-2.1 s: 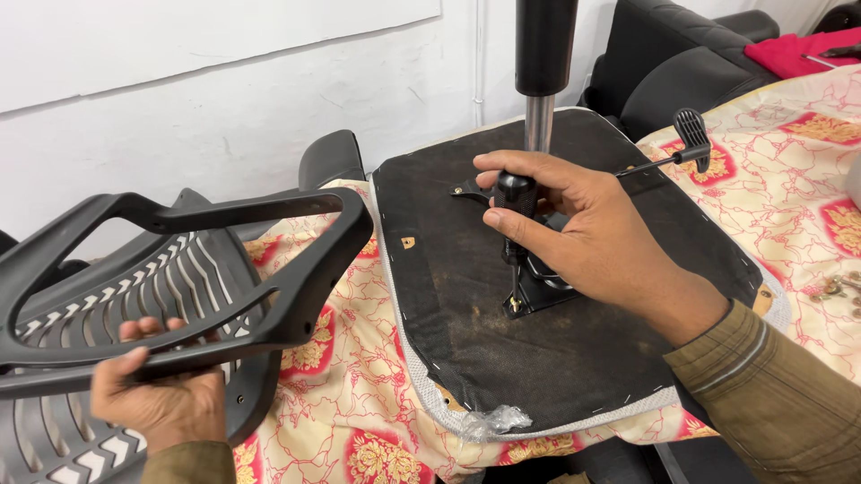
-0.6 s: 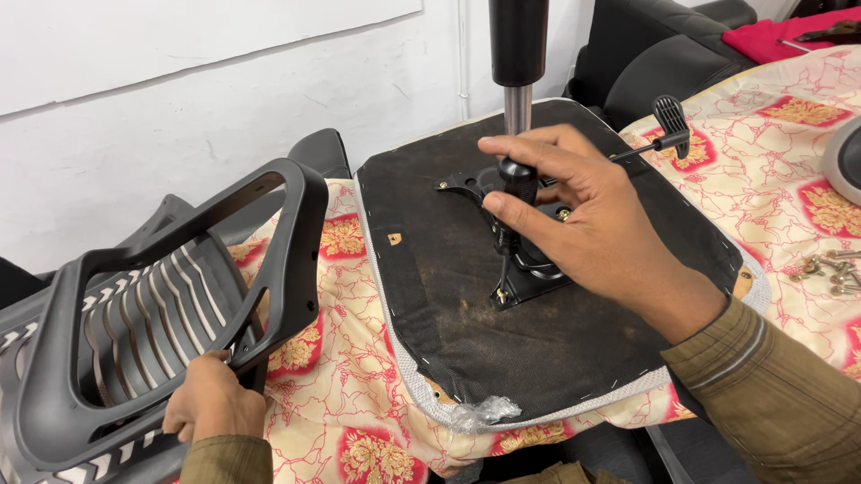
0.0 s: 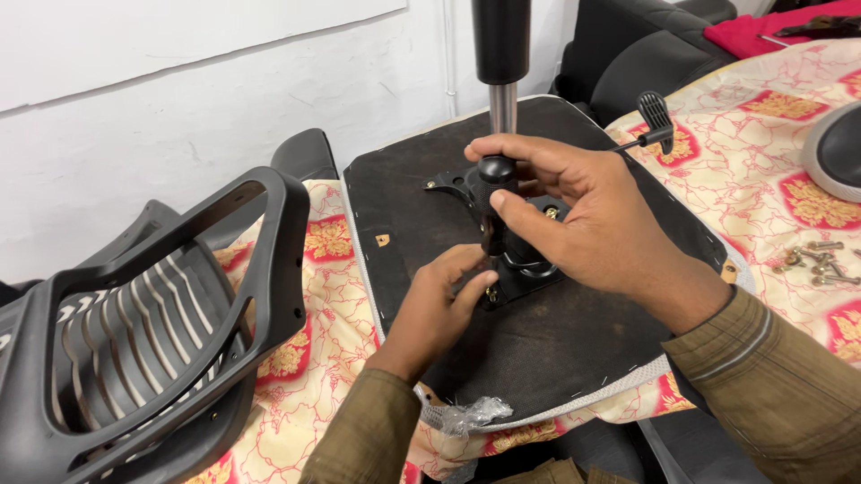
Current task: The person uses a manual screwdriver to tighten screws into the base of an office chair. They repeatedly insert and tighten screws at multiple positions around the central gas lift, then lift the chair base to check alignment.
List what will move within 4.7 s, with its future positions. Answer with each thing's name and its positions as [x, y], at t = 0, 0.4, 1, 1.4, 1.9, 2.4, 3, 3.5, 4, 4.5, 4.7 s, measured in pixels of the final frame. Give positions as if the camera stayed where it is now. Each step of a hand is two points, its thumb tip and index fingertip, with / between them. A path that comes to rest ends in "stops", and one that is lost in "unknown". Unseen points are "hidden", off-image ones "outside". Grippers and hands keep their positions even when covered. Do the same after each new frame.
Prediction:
black-handled screwdriver: [495, 204] [493, 205] [499, 203] [502, 203] [508, 207] [587, 137] [762, 232] [816, 289] [847, 272] [721, 153] [683, 162]
brass screw: [492, 293] [493, 291] [492, 289] [496, 289] [489, 294] [491, 257] [637, 245] [741, 216] [770, 218] [783, 192] [783, 192]
left hand: [492, 275]/[494, 251] [496, 266]/[493, 258] [501, 268]/[494, 263] [499, 271]/[499, 260] [491, 301]/[491, 286] [492, 249]/[498, 253] [681, 218]/[683, 210] [747, 223]/[732, 204] [722, 247]/[719, 225] [617, 262]/[609, 235] [609, 262]/[598, 241]
right hand: [500, 202]/[476, 152] [496, 207]/[478, 143] [490, 218]/[474, 143] [487, 220]/[472, 139] [498, 221]/[483, 146] [592, 138]/[635, 41] [698, 194]/[692, 195] [768, 217]/[770, 225] [798, 190]/[813, 201] [738, 75]/[738, 120] [689, 89]/[693, 131]

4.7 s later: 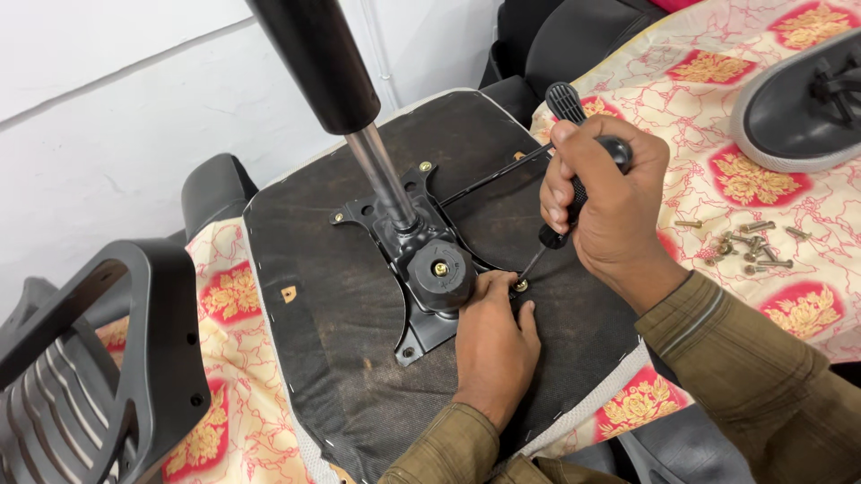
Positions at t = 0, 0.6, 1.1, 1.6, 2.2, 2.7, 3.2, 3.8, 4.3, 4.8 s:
black-handled screwdriver: [568, 212] [538, 227] [520, 227] [509, 210] [506, 228] [512, 218] [528, 225] [519, 230] [536, 231] [520, 228]
left hand: [527, 303]/[514, 279] [519, 300]/[519, 284] [481, 304]/[405, 279] [468, 297]/[419, 266] [493, 299]/[423, 222] [520, 258]/[493, 222] [528, 261]/[526, 218] [539, 259]/[527, 225] [540, 254]/[526, 224] [536, 262]/[522, 218]
right hand: [561, 126]/[573, 175] [527, 128]/[533, 173] [496, 138]/[509, 181] [467, 137]/[487, 170] [452, 180]/[488, 210] [454, 170]/[484, 211] [489, 177]/[490, 196] [496, 218]/[513, 169] [515, 222]/[496, 169] [516, 221]/[514, 175]

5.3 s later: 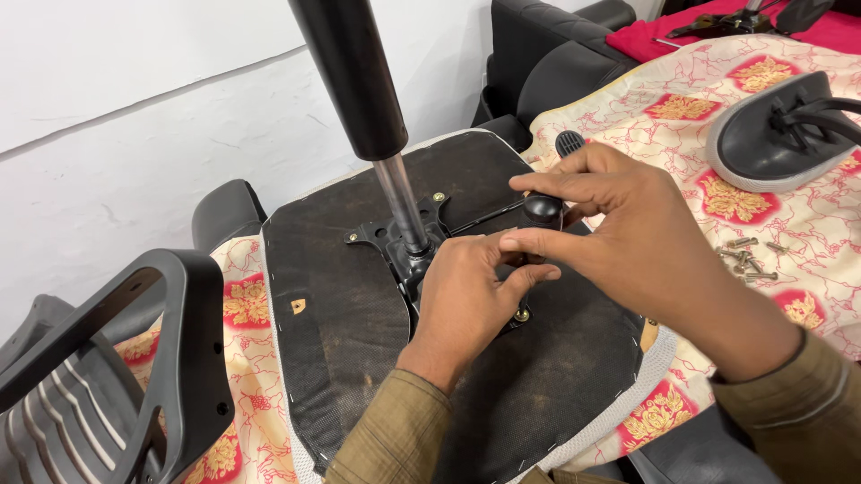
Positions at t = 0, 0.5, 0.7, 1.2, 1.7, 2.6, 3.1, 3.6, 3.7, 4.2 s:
black-handled screwdriver: [537, 242] [537, 246] [524, 239] [533, 240] [536, 234] [526, 235] [528, 242] [519, 244] stops
left hand: [557, 274]/[540, 255] [548, 272]/[537, 252] [551, 265]/[533, 244] [539, 269]/[538, 226] [550, 268]/[535, 246] [550, 262]/[526, 246] [538, 268]/[522, 249] [539, 268]/[533, 244] stops
right hand: [520, 244]/[515, 190] [530, 242]/[510, 193] [517, 238]/[517, 181] [543, 237]/[520, 193] [512, 235]/[523, 191] [507, 231]/[517, 181] [505, 231]/[492, 178] [517, 243]/[492, 192] [513, 240]/[496, 187] [537, 226]/[506, 185]

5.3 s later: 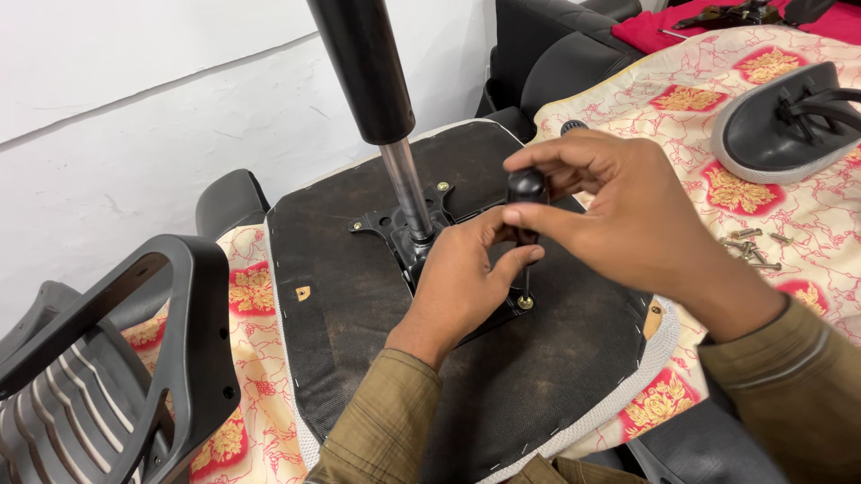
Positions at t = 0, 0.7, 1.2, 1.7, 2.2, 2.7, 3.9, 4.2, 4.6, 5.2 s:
black-handled screwdriver: [526, 229] [529, 237] [522, 233] [519, 230] [520, 229] [518, 230] [534, 237] [532, 237] [528, 248] [522, 239]
brass screw: [525, 302] [531, 308] [525, 306] [518, 303] [520, 302] [515, 304] [529, 316] stops
left hand: [543, 252]/[531, 229] [536, 258]/[540, 219] [536, 258]/[536, 228] [538, 257]/[527, 231] [532, 258]/[529, 237] [537, 261]/[531, 238] [536, 258]/[538, 232] [537, 262]/[531, 238] [549, 273]/[537, 258] [545, 266]/[527, 251]
right hand: [515, 219]/[508, 171] [530, 223]/[498, 174] [519, 226]/[503, 175] [510, 225]/[498, 174] [517, 230]/[505, 176] [501, 226]/[518, 176] [522, 222]/[506, 178] [512, 221]/[526, 175] [513, 248]/[491, 200] [503, 229]/[509, 186]

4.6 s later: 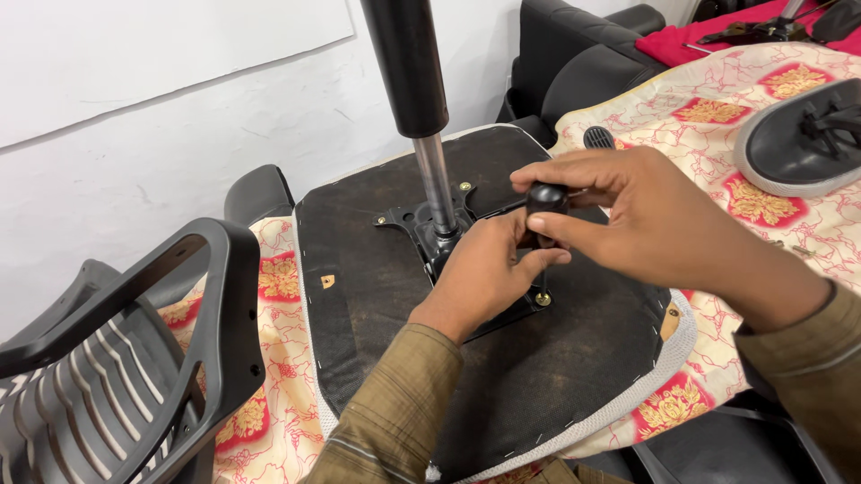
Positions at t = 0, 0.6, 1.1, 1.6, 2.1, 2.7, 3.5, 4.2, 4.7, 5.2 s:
brass screw: [542, 298] [540, 296] [538, 292] [539, 291] [541, 291] [541, 289] [531, 293] [522, 298] [526, 285] [538, 285]
left hand: [563, 259]/[552, 246] [559, 253]/[542, 240] [560, 251]/[552, 226] [548, 246]/[546, 226] [550, 246]/[547, 226] [547, 242]/[546, 223] [555, 257]/[542, 242] [553, 252]/[534, 247] [552, 254]/[524, 253] [560, 256]/[530, 254]
right hand: [532, 230]/[513, 186] [522, 214]/[528, 175] [527, 215]/[524, 170] [529, 212]/[524, 165] [537, 211]/[520, 165] [529, 210]/[533, 173] [547, 236]/[539, 221] [525, 232]/[559, 200] [543, 243]/[521, 218] [548, 238]/[534, 215]

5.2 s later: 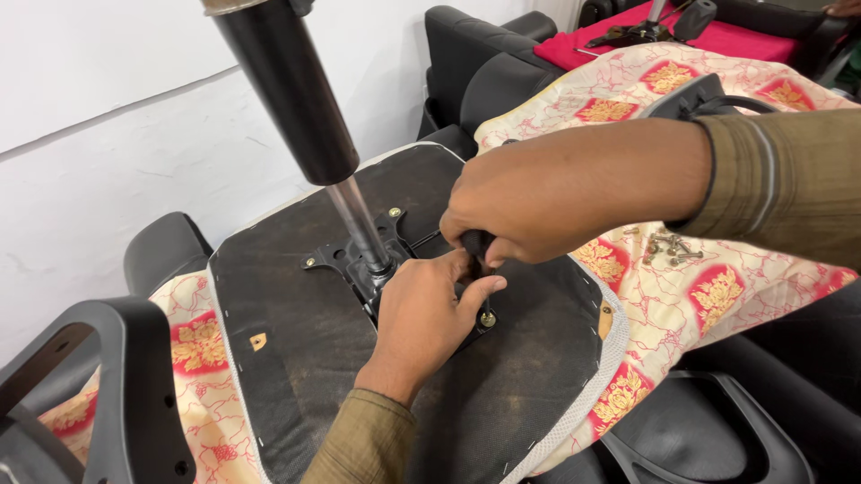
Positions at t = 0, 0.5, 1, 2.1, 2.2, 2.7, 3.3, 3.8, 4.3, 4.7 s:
left hand: [505, 282]/[476, 281] [504, 281]/[474, 279] [506, 284]/[478, 281] [503, 284]/[471, 289] [504, 283]/[470, 289] [506, 286]/[474, 286] [505, 286]/[481, 282] [502, 282]/[487, 266] [511, 285]/[490, 275] [501, 285]/[477, 292]
right hand: [491, 270]/[474, 245] [491, 262]/[485, 230] [478, 261]/[518, 215] [462, 257]/[515, 210] [464, 253]/[517, 203] [467, 269]/[493, 227] [474, 273]/[515, 222] [498, 273]/[495, 238] [501, 270]/[501, 232] [495, 287]/[465, 278]

